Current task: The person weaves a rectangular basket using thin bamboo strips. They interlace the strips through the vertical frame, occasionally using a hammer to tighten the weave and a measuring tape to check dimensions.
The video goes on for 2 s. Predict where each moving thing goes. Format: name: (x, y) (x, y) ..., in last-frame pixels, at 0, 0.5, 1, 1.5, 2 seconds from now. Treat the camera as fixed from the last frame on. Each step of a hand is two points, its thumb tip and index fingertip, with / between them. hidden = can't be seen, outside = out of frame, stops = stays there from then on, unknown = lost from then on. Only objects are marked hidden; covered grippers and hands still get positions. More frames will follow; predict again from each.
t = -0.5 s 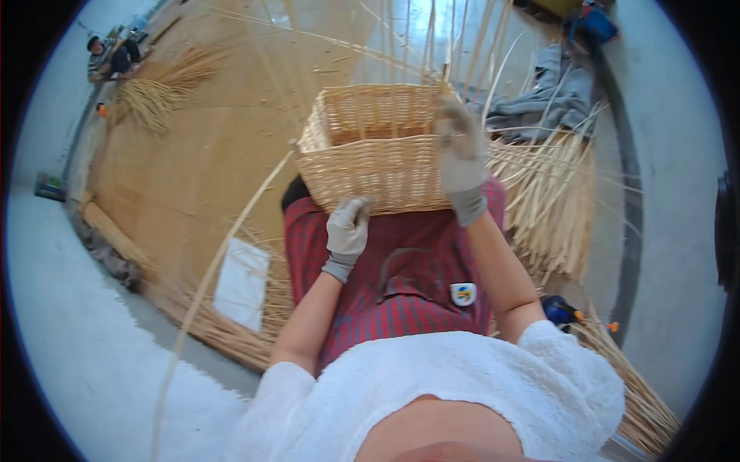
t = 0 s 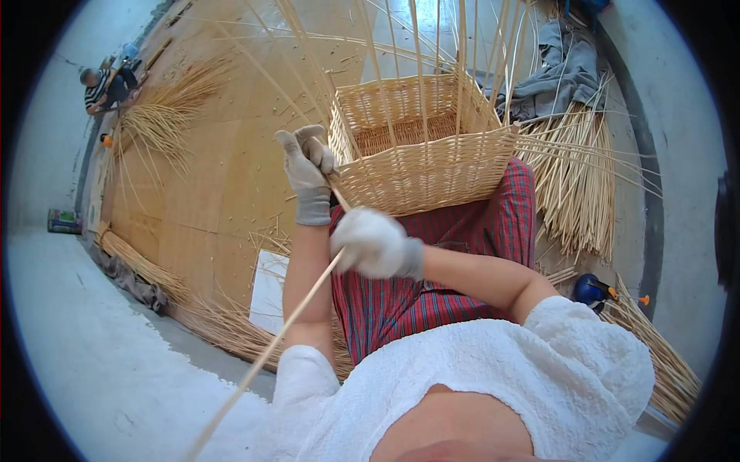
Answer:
long bamboo weaving strip: (310, 296) (485, 121) (494, 147) (525, 143) (558, 145)
left hand: (289, 132)/(328, 124) (342, 150)/(340, 147) (348, 151)/(335, 147) (408, 130)/(403, 145) (454, 122)/(445, 121)
right hand: (353, 247)/(347, 243) (435, 126)/(433, 120) (452, 139)/(451, 120) (442, 78)/(440, 46) (505, 97)/(512, 72)

